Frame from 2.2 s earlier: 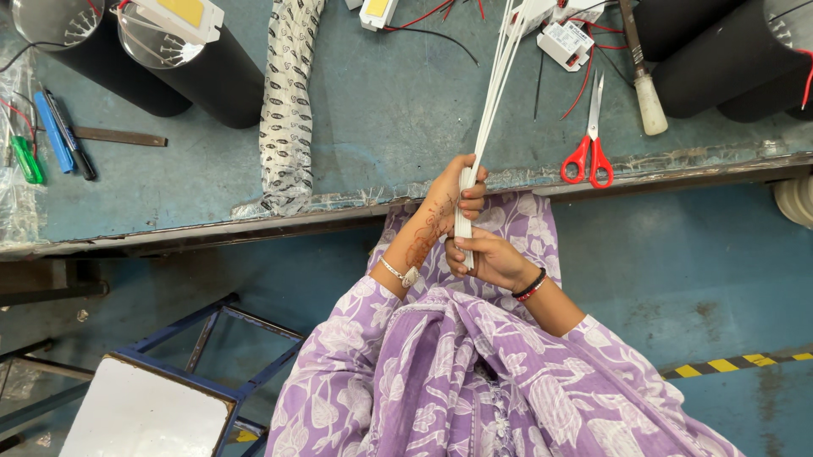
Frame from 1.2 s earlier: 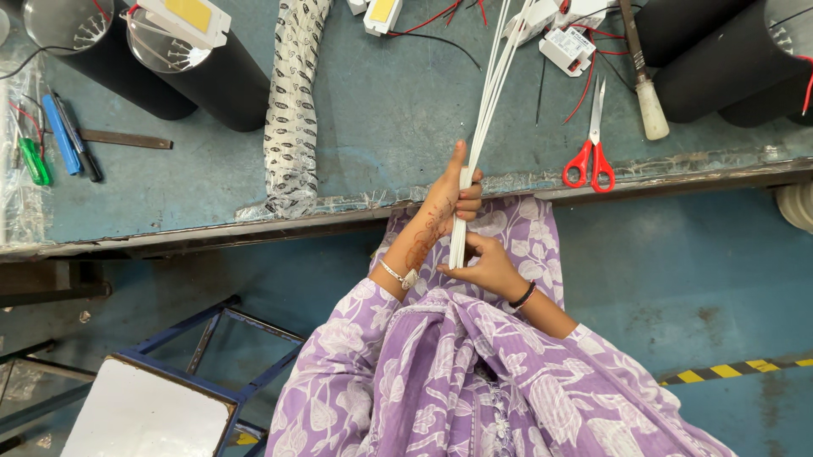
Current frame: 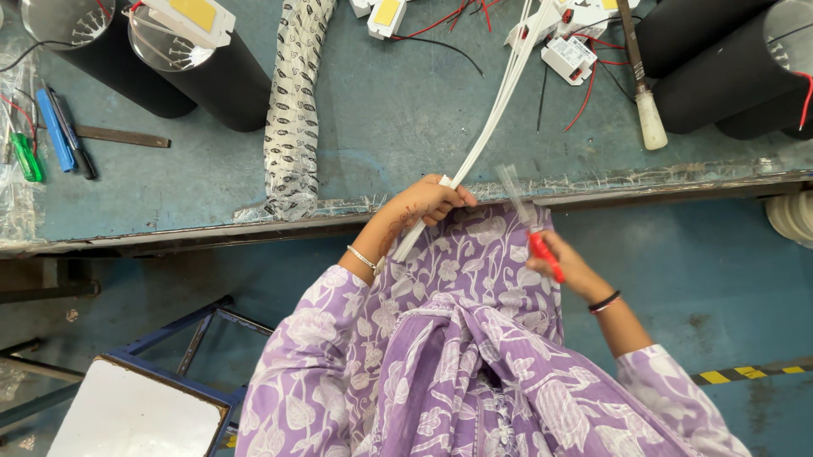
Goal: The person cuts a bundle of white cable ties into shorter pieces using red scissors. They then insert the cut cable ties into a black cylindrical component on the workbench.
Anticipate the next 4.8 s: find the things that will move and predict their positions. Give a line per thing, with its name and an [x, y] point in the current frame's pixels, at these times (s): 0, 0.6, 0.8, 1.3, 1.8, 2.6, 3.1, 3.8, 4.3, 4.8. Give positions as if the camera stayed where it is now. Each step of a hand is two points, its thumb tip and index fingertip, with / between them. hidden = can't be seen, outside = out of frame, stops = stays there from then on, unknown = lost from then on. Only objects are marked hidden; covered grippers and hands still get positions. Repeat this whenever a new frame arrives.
red-handled scissors: [532, 231] [478, 217] [478, 219] [477, 220] [474, 214] [476, 213] [568, 172] [601, 136] stops
bundle of long white cable ties: [489, 131] [506, 133] [505, 135] [498, 129] [504, 118] [496, 108] [499, 97] [499, 97] [496, 78] [476, 89]
bunch of short white cable tie pieces: hidden hidden hidden hidden hidden hidden [405, 208] [375, 193] [439, 148] [444, 177]
left hand: [459, 200]/[472, 203] [458, 212]/[467, 220] [456, 213]/[468, 222] [454, 212]/[463, 222] [454, 210]/[465, 218] [452, 209]/[461, 217] [438, 198]/[448, 204] [405, 151]/[407, 148] [462, 149]/[451, 147] [470, 180]/[458, 174]
right hand: [525, 264]/[530, 241] [475, 257]/[476, 231] [475, 260]/[480, 232] [478, 255]/[497, 245] [472, 247]/[497, 235] [472, 246]/[500, 230] [554, 206]/[573, 197] [510, 173]/[533, 144] [478, 112]/[476, 110] [464, 139]/[476, 121]

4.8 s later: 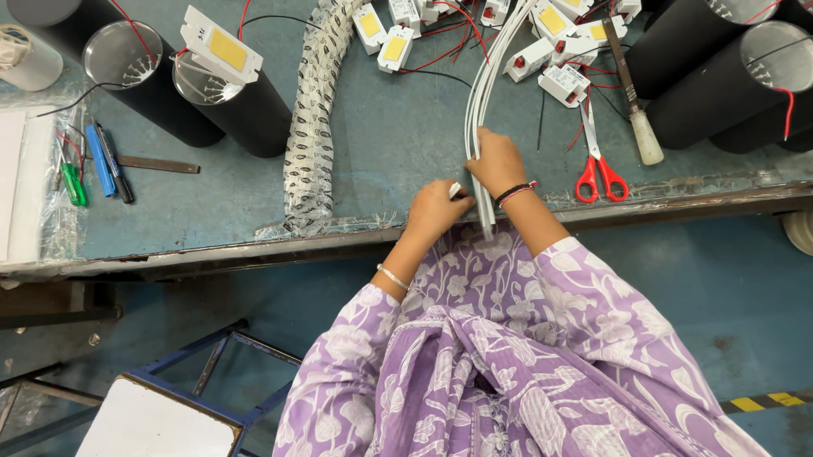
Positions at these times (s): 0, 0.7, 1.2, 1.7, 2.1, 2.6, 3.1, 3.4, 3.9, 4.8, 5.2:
bundle of long white cable ties: [476, 117] [490, 129] [503, 154] [491, 157] [488, 155] [480, 152] [480, 150] [483, 149] [470, 156] [478, 157] [478, 157]
bunch of short white cable tie pieces: [448, 198] [452, 249] [453, 267] [449, 264] [447, 261] [445, 256] [439, 245] [438, 240] [442, 236] [460, 233] [463, 233]
left hand: [473, 200]/[462, 195] [481, 255]/[470, 244] [482, 290]/[466, 266] [483, 288]/[466, 266] [480, 279]/[481, 249] [479, 280]/[475, 247] [478, 267]/[454, 238] [476, 259]/[452, 239] [452, 177]/[449, 203] [480, 178]/[479, 196] [482, 188]/[484, 183]
right hand: [467, 162]/[478, 146] [481, 165]/[497, 132] [501, 180]/[494, 181] [488, 179]/[478, 176] [485, 179]/[473, 175] [479, 182]/[467, 177] [477, 192]/[463, 185] [478, 201]/[465, 196] [465, 227]/[449, 224] [460, 236]/[450, 235] [456, 237]/[456, 241]

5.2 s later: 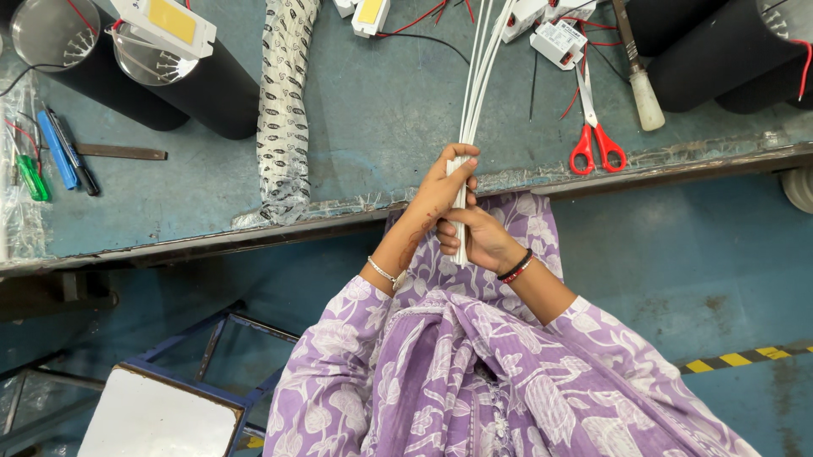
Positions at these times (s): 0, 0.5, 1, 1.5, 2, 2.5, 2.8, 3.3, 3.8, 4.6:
red-handled scissors: [589, 122] [589, 122] [589, 122] [589, 122] [589, 122] [595, 128] [590, 151] [509, 227] [527, 178] [477, 181]
bundle of long white cable ties: [469, 127] [487, 128] [481, 127] [486, 128] [472, 123] [469, 118] [467, 121] [472, 126] [466, 121] [478, 122]
bunch of short white cable tie pieces: [456, 209] [463, 201] [451, 192] [456, 218] [449, 214] [420, 211] [421, 214] [412, 214] [409, 215] [419, 220]
left hand: [475, 160]/[477, 154] [440, 170]/[423, 141] [474, 249]/[448, 214] [462, 186]/[482, 203] [471, 178]/[467, 195] [451, 182]/[457, 193] [451, 184]/[455, 197] [449, 189]/[454, 201] [446, 186]/[452, 200] [455, 193]/[453, 209]
right hand: [449, 214]/[449, 218] [454, 190]/[454, 200] [442, 181]/[432, 192] [448, 211]/[447, 225] [444, 234]/[432, 245] [585, 166]/[608, 160] [591, 196]/[604, 173] [511, 257]/[518, 249] [506, 204]/[506, 181] [461, 223]/[473, 165]

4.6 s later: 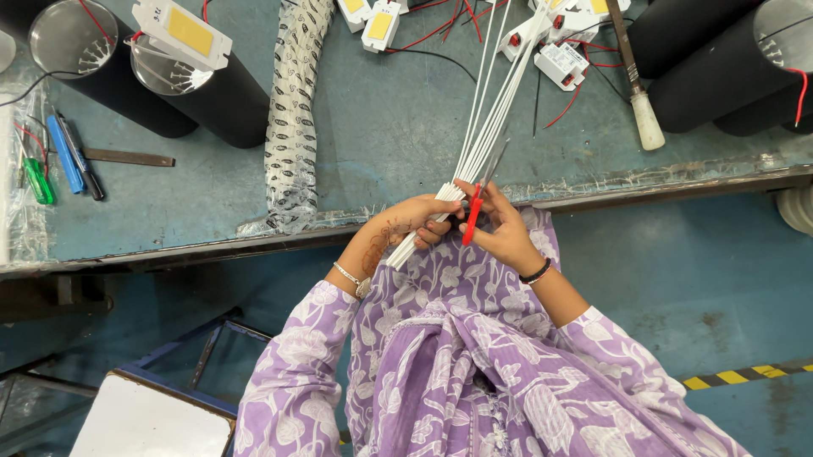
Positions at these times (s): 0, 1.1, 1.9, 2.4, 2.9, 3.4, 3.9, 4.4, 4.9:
red-handled scissors: [481, 190] [476, 226] [464, 217] [468, 217] [464, 215] [579, 161] [583, 152] stops
bundle of long white cable ties: [483, 133] [472, 135] [474, 133] [472, 130] [477, 126] [500, 92] [518, 90] [507, 123] [506, 133]
bunch of short white cable tie pieces: [422, 227] [404, 220] [404, 218] [404, 217] [402, 221] [439, 145] [464, 155] [455, 195] [451, 202]
left hand: [458, 202]/[456, 217] [442, 198]/[449, 211] [445, 204]/[450, 217] [442, 202]/[450, 214] [440, 210]/[445, 223] [473, 151]/[444, 135] [487, 157]/[480, 148] [483, 185]/[476, 193] [484, 193]/[477, 191]
right hand: [463, 231]/[477, 175] [479, 260]/[479, 244] [463, 254]/[478, 244] [470, 250]/[480, 243] [467, 249]/[468, 238] [585, 195]/[599, 175] [528, 211]/[523, 202] [475, 204]/[456, 204] [471, 207]/[454, 211]

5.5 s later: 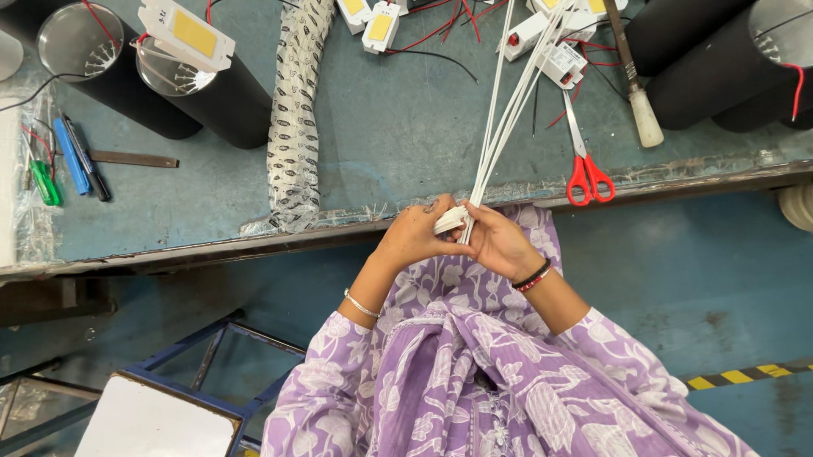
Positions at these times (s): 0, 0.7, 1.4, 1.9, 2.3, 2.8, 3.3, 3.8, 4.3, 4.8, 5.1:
bundle of long white cable ties: [500, 127] [501, 126] [470, 130] [463, 130] [457, 130] [473, 132] [482, 136] [475, 134] [467, 135] [473, 151] [472, 150]
bunch of short white cable tie pieces: [447, 222] [444, 219] [450, 218] [455, 216] [457, 211] [473, 217] [482, 220] [480, 221] [467, 223] [462, 252] [461, 251]
left hand: [475, 256]/[452, 217] [469, 252]/[451, 217] [482, 190]/[472, 202] [473, 175]/[473, 196] [466, 169]/[472, 180] [492, 191]/[489, 193] [505, 201]/[500, 198] [502, 205]/[496, 204] [483, 196]/[484, 203] [476, 221]/[482, 233] [472, 216]/[476, 232]
right hand: [474, 204]/[460, 207] [472, 208]/[456, 216] [465, 237]/[449, 240] [465, 239]/[478, 246] [520, 219]/[494, 231] [494, 227]/[484, 225] [498, 216]/[492, 225] [503, 214]/[491, 222] [501, 224]/[486, 231] [493, 197]/[488, 174] [480, 199]/[475, 172]

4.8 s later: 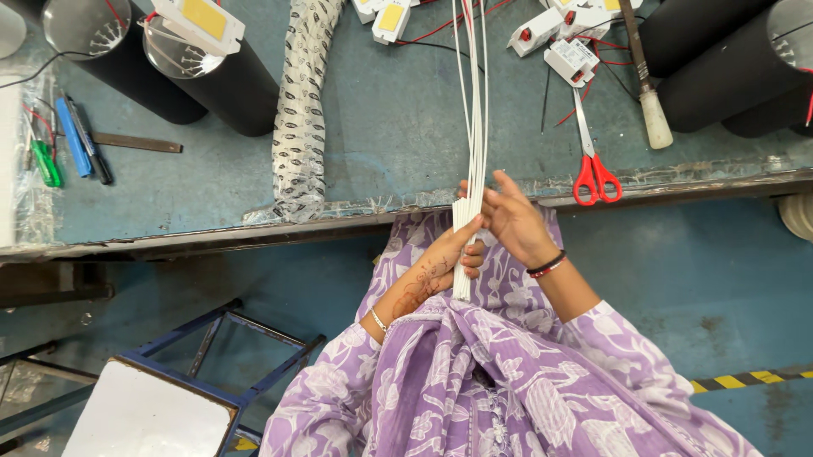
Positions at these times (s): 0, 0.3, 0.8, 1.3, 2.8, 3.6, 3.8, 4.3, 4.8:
red-handled scissors: [588, 152] [588, 152] [588, 152] [583, 155] [455, 218] [484, 222] [546, 177] [574, 164] [573, 163]
bundle of long white cable ties: [478, 146] [477, 146] [472, 141] [455, 127] [466, 109] [461, 94] [461, 94] [472, 89] [469, 94]
bunch of short white cable tie pieces: [462, 248] [462, 247] [450, 238] [419, 232] [401, 226] [395, 217] [398, 173] [458, 142] [452, 163]
left hand: [478, 217]/[483, 229] [474, 212]/[478, 228] [468, 205]/[477, 215] [443, 205]/[457, 205] [433, 213]/[446, 216] [424, 206]/[428, 214] [430, 167]/[413, 165] [469, 141]/[469, 137] [468, 159]/[458, 156]
right hand: [496, 194]/[491, 170] [483, 195]/[478, 168] [500, 188]/[500, 161] [583, 196]/[600, 184] [470, 248]/[465, 238] [484, 250]/[490, 239] [536, 214]/[555, 207] [584, 202]/[611, 176] [480, 224]/[471, 213]

